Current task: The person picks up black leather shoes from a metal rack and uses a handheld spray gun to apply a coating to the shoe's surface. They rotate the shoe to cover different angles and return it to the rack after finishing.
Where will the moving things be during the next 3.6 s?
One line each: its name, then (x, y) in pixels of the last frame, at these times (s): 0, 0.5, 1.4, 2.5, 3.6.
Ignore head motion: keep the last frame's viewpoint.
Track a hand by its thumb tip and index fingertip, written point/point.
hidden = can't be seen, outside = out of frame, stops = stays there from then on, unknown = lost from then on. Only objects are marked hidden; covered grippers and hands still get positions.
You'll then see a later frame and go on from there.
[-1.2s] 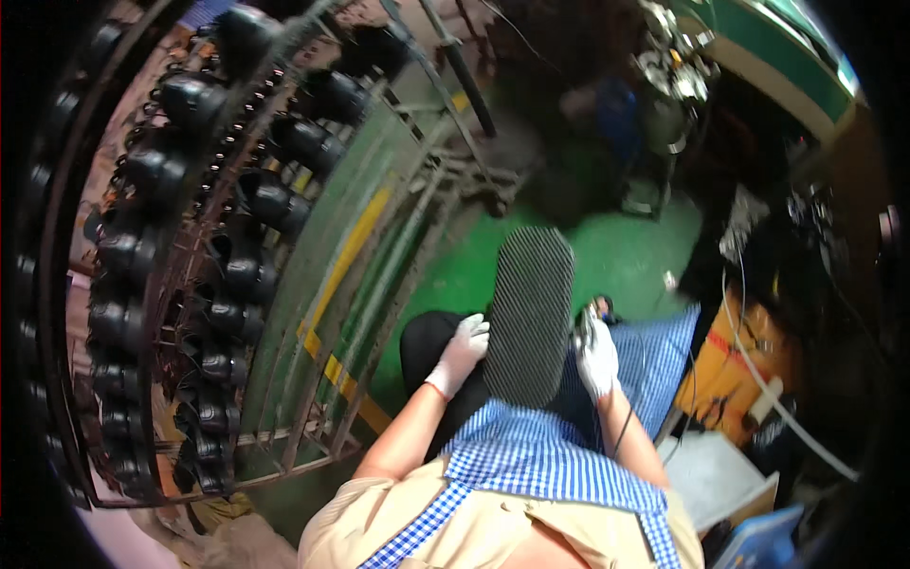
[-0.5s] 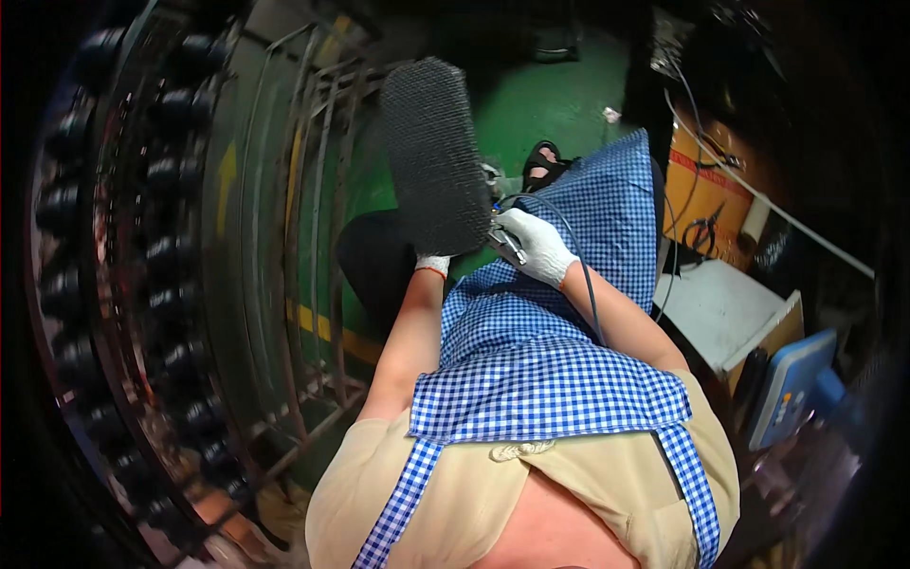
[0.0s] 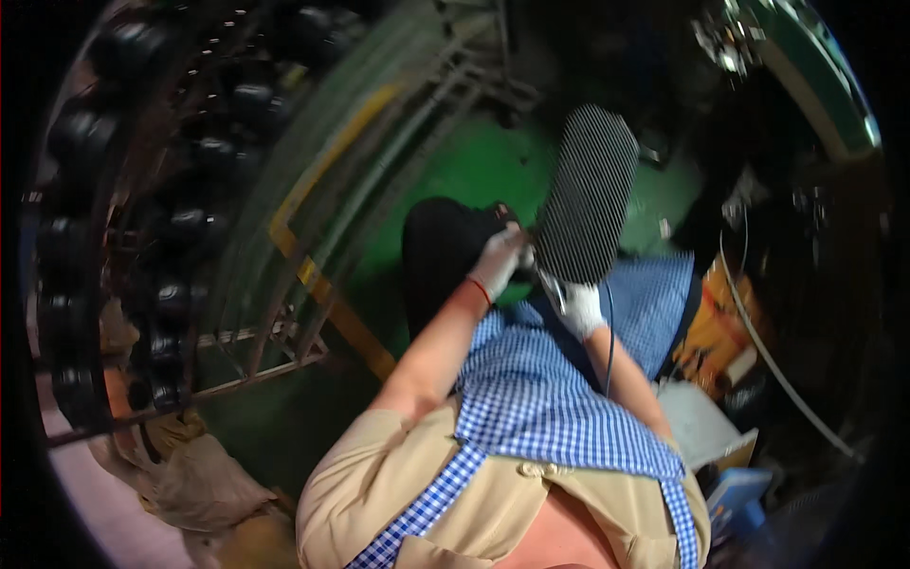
metal spray gun with hose: (552, 289) (557, 270) (567, 274) (630, 288) hidden
left hand: (525, 231)/(535, 238) (537, 235)/(548, 239) (557, 236)/(557, 246) (569, 252)/(588, 212) (594, 248)/(603, 211)
right hand: (550, 288)/(552, 275) (558, 273)/(558, 263) (572, 281)/(568, 273) (630, 289)/(630, 296) (678, 235)/(683, 220)

